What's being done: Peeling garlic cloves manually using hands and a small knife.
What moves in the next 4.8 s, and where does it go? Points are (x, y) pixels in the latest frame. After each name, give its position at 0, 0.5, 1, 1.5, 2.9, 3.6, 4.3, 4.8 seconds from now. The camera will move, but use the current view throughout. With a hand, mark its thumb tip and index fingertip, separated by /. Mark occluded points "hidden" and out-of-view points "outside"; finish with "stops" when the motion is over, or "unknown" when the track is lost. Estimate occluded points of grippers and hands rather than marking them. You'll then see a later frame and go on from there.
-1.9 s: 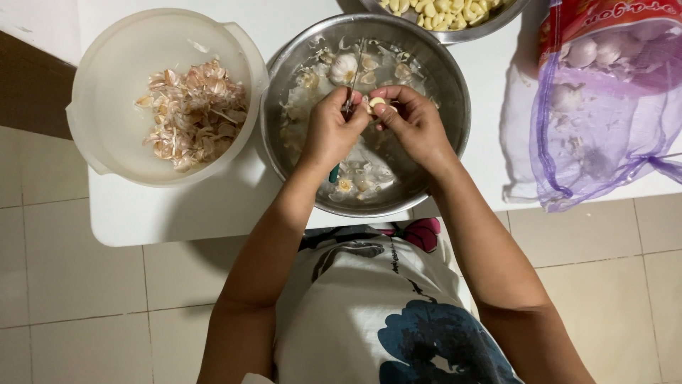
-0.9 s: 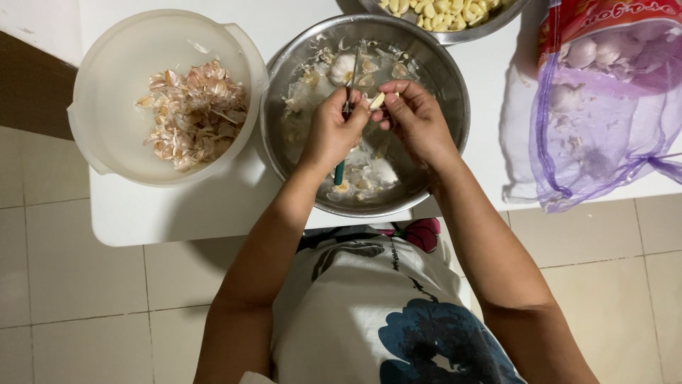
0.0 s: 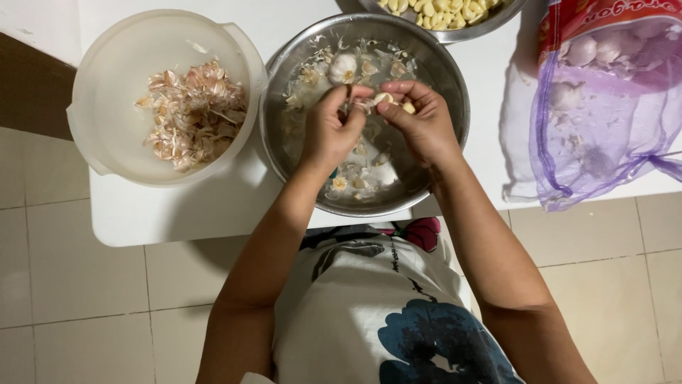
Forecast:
pale garlic clove: (408, 108) (399, 110) (396, 162) (396, 162) (396, 162) (396, 162) (412, 86) (426, 17)
pale garlic clove: (383, 98) (376, 102) (381, 97) (377, 99) (389, 103) (409, 46) hidden hidden
left hand: (362, 106)/(370, 93) (365, 99)/(367, 100) (375, 105)/(373, 96) (365, 106)/(368, 102) (379, 114)/(380, 106) (363, 109)/(359, 106) (357, 103)/(356, 103) (356, 104)/(355, 105)
right hand: (377, 104)/(384, 87) (369, 107)/(378, 93) (385, 96)/(384, 87) (382, 96)/(371, 93) (392, 110)/(389, 90) (413, 56)/(410, 36) (393, 159)/(398, 148) (425, 37)/(433, 31)

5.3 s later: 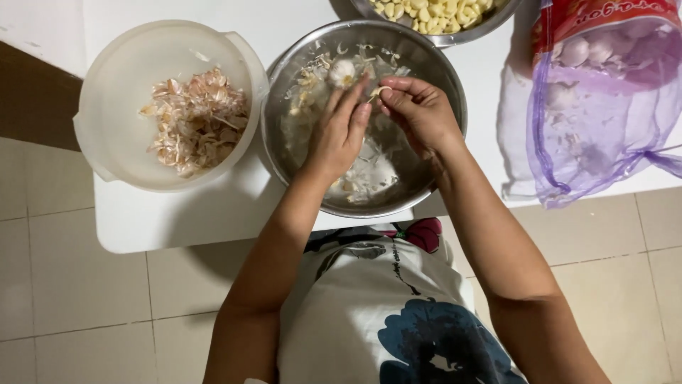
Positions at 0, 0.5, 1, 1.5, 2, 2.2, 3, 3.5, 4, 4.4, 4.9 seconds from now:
small knife with green handle: (350, 110) (366, 113) (367, 111) (364, 110) (365, 115) (362, 110) (365, 109) (370, 115) (367, 116) (368, 114) (373, 114)
small garlic clove: (379, 92) (380, 95) (380, 97) (373, 100) (375, 105) (377, 101) (376, 100) (379, 105) (381, 97) (384, 96) (386, 91)
left hand: (369, 109)/(366, 78) (378, 113)/(387, 82) (374, 115)/(383, 93) (367, 109)/(372, 97) (370, 114)/(375, 102) (363, 109)/(368, 96) (370, 111)/(370, 89) (379, 116)/(383, 95) stops
right hand: (381, 90)/(383, 81) (389, 95)/(384, 91) (386, 98)/(384, 96) (380, 100)/(377, 94) (379, 104)/(382, 94) (381, 108)/(380, 96) (384, 107)/(385, 86) (386, 105)/(392, 85) (388, 101)/(392, 83) stops

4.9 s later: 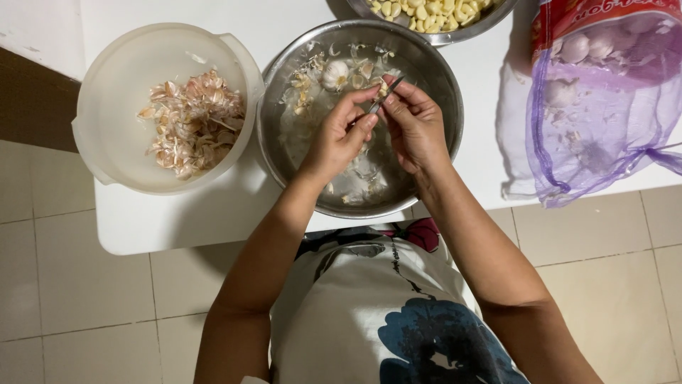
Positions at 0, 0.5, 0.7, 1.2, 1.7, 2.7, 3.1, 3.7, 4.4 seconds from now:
small knife with green handle: (369, 113) (361, 117) (356, 118) (359, 122) (356, 124) (343, 124) (224, 101) (189, 108) hidden
whole garlic bulb: (335, 75) (335, 75) (335, 75) (335, 75) (335, 75) (335, 75) (335, 75) (342, 92) (351, 113)
small garlic clove: (383, 90) (380, 93) (375, 90) (382, 92) (381, 93) (376, 102) hidden hidden hidden
left hand: (373, 117)/(377, 90) (364, 111)/(372, 95) (359, 106)/(364, 88) (365, 113)/(368, 85) (360, 110)/(369, 92) (347, 102)/(352, 80) (224, 82)/(221, 47) (182, 115)/(192, 82) (242, 91)/(252, 68)

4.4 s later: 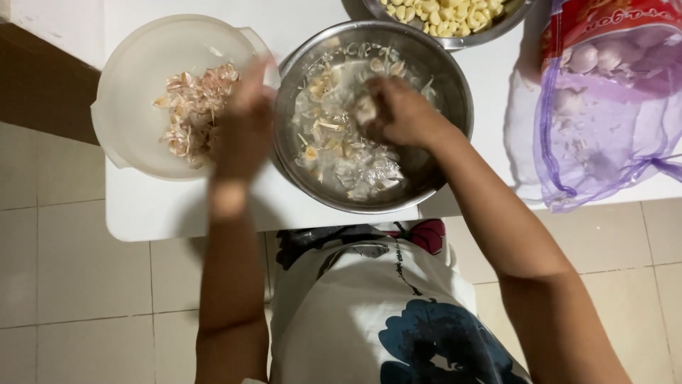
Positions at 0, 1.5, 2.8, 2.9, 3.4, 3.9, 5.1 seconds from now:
small knife with green handle: hidden hidden hidden hidden (332, 138) (364, 120) (329, 150)
whole garlic bulb: (365, 109) (396, 92) (387, 108) (389, 106) (390, 105) (390, 111) (388, 114)
left hand: (264, 80)/(273, 60) (370, 122)/(387, 90) (371, 118)/(384, 97) (370, 110)/(384, 93) (339, 92)/(349, 69) (365, 127)/(384, 100) (347, 102)/(358, 90)
right hand: (368, 132)/(363, 89) (384, 105)/(392, 69) (378, 115)/(382, 88) (381, 112)/(388, 86) (399, 117)/(392, 77) (396, 112)/(388, 85) (396, 126)/(395, 88)

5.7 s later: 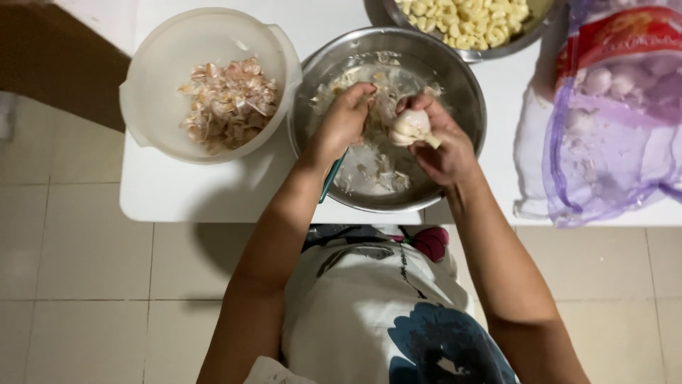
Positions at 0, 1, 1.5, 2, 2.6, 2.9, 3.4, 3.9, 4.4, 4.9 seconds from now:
small knife with green handle: (347, 144) (188, 130) hidden hidden hidden (365, 143) (357, 146) (382, 125) (378, 125) (375, 125)
whole garlic bulb: (410, 127) (395, 130) (404, 108) (398, 115) (403, 113) (407, 109) (411, 106) (407, 114) stops
left hand: (370, 98)/(379, 89) (216, 105)/(223, 79) (256, 71)/(265, 65) (377, 133)/(395, 99) (386, 121)/(402, 105) (387, 111)/(403, 100) (384, 104)/(398, 89) (388, 128)/(410, 96) (381, 125)/(392, 108) (378, 130)/(396, 99)
right hand: (425, 138)/(415, 106) (404, 146)/(394, 125) (415, 103)/(404, 93) (402, 113)/(398, 94) (403, 113)/(405, 96) (413, 109)/(411, 92) (420, 112)/(420, 85) (414, 117)/(413, 93) (406, 117)/(408, 91) (409, 114)/(410, 90)

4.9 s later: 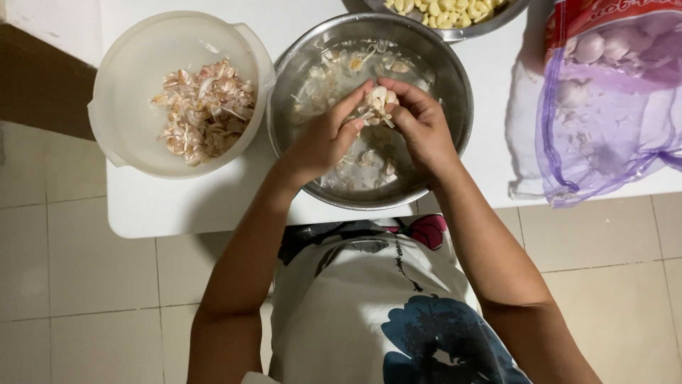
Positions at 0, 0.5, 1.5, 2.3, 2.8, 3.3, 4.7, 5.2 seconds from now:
small knife with green handle: (352, 119) (336, 143) (343, 111) (335, 139) hidden hidden hidden (347, 103)
whole garlic bulb: (380, 105) (379, 107) (386, 108) (383, 111) (408, 86) (399, 111) hidden (379, 94)
papery garlic skin: hidden (362, 97) (365, 115) (371, 119) (375, 126) (218, 103) stops
left hand: (355, 125)/(370, 90) (351, 96)/(362, 78) (364, 106)/(365, 105) (374, 124)/(365, 118) (360, 119)/(359, 142) (215, 84)/(175, 67) (344, 117)/(346, 101) (388, 112)/(380, 80)
right hand: (387, 105)/(385, 79) (388, 108)/(384, 75) (401, 95)/(375, 89) (400, 87)/(380, 88) (396, 88)/(399, 73) (389, 129)/(393, 106) (391, 115)/(387, 89) (385, 96)/(380, 72)

